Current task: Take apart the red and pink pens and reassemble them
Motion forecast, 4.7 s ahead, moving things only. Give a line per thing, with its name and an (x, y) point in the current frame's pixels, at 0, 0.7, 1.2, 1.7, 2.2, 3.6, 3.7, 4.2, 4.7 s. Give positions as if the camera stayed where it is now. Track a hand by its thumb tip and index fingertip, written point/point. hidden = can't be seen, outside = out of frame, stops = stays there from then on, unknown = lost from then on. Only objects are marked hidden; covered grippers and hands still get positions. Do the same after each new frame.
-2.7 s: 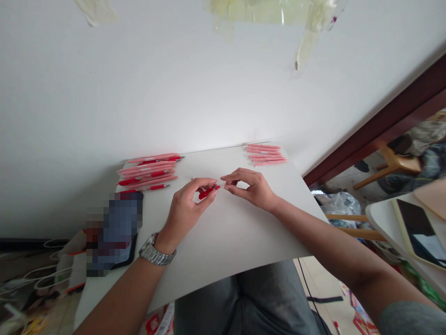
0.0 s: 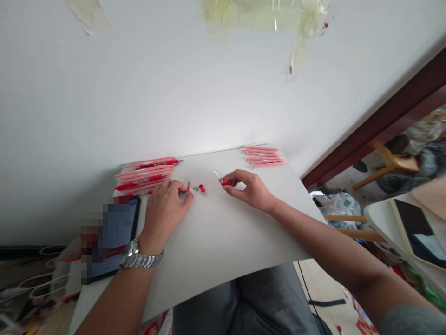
red pen top with clip: (224, 182) (224, 183) (223, 184) (222, 186) (225, 189) (225, 191) (225, 191) (230, 186) (230, 186)
red and white pen plunger: (218, 175) (217, 177) (217, 177) (214, 181) (213, 187) (213, 189) (213, 189) hidden hidden
red ink refill: (188, 188) (187, 185) (178, 180) (181, 179) (185, 180) (196, 183) (196, 183) (207, 187) (205, 186)
left hand: (188, 192)/(185, 194) (184, 191)/(182, 195) (179, 183)/(178, 185) (182, 178)/(179, 181) (182, 177)/(181, 174) (204, 188)/(203, 185) stops
right hand: (226, 188)/(223, 185) (225, 189)/(223, 186) (225, 191)/(222, 186) (225, 192)/(220, 188) (225, 195)/(220, 192) (225, 195)/(220, 193) (224, 195)/(220, 193) (226, 191)/(223, 189) (225, 192)/(222, 189)

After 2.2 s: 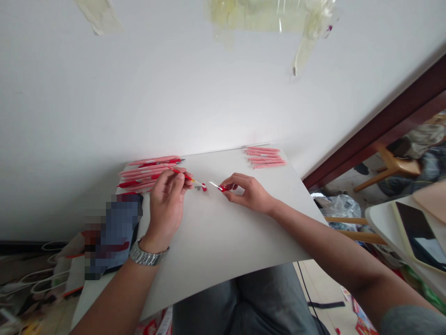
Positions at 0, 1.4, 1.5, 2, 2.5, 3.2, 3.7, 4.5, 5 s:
red ink refill: (188, 178) (199, 181) (199, 181) (210, 185) (207, 184) (211, 180) stops
left hand: (185, 175)/(184, 172) (206, 186)/(205, 184) (206, 186)/(204, 184) (208, 188)/(206, 185) (207, 188)/(207, 183) (201, 183)/(200, 177) (193, 186)/(196, 183) (195, 187)/(196, 188) (195, 186)/(195, 183)

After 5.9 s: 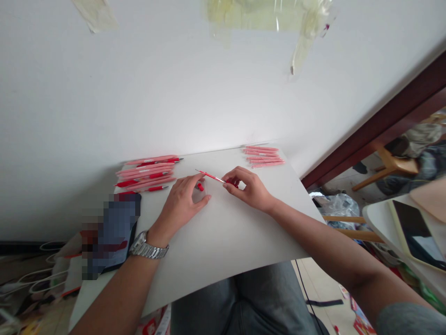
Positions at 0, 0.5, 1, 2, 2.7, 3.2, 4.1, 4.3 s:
clear pen barrel: (203, 187) (197, 177) (185, 174) (183, 175) (185, 175) (188, 176) (205, 184) (208, 184)
left hand: (208, 195)/(207, 177) (203, 186)/(195, 168) (185, 175)/(185, 168) (185, 176)/(180, 171) (190, 178)/(184, 174) (193, 178)/(186, 175) (203, 185)/(202, 182) (204, 185)/(204, 182)

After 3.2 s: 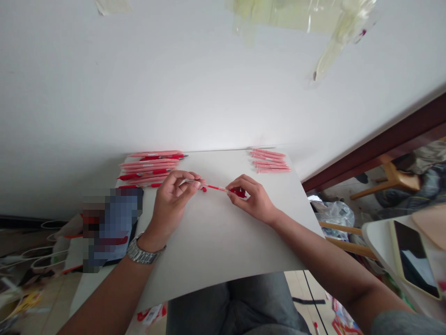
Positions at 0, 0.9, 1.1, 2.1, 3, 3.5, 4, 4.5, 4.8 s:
clear pen barrel: (195, 182) (212, 192) stops
left hand: (200, 185)/(192, 180) (210, 194)/(208, 189) (210, 193)/(210, 189) (209, 193)/(210, 185) (206, 192)/(207, 183) stops

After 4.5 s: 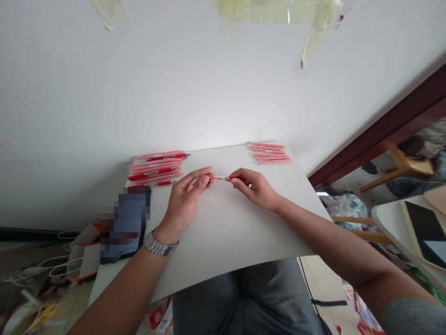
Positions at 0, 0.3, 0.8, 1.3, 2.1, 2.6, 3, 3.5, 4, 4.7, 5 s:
red rubber pen grip: hidden hidden hidden hidden (207, 182) (207, 182) (206, 180) (188, 168) (189, 167) (207, 174) (207, 175)
left hand: (208, 178)/(208, 170) (208, 178)/(208, 171) (207, 178)/(207, 174) (207, 177)/(206, 173) (207, 177)/(203, 166) (210, 185)/(209, 178) (208, 182)/(207, 179) (189, 169)/(184, 166) (190, 169)/(183, 164) (207, 178)/(204, 173) (208, 179)/(205, 173)

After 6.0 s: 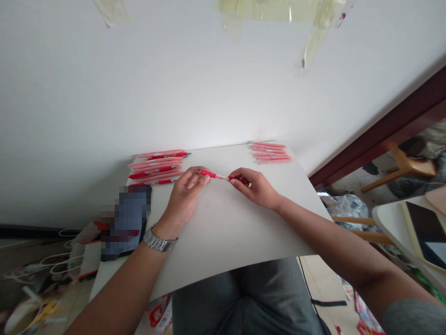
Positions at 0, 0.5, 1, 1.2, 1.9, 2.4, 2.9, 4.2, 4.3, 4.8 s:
clear pen barrel: (217, 176) (220, 169) (222, 168) (221, 168) (221, 169) (221, 168) (220, 169) (219, 172) stops
red rubber pen grip: (208, 173) (212, 167) (213, 164) (213, 164) (213, 165) (213, 165) (212, 165) (210, 169) stops
small metal spring: (201, 181) (201, 181) (201, 180) (201, 180) (203, 180) (203, 179) (207, 179) (196, 165) stops
left hand: (209, 177)/(207, 172) (197, 170)/(198, 168) (199, 182)/(202, 178) (200, 182)/(202, 179) (198, 180)/(198, 181) (201, 181)/(205, 175) (205, 182)/(209, 181) (190, 167)/(189, 165) (189, 167)/(189, 165) (194, 169)/(191, 166)

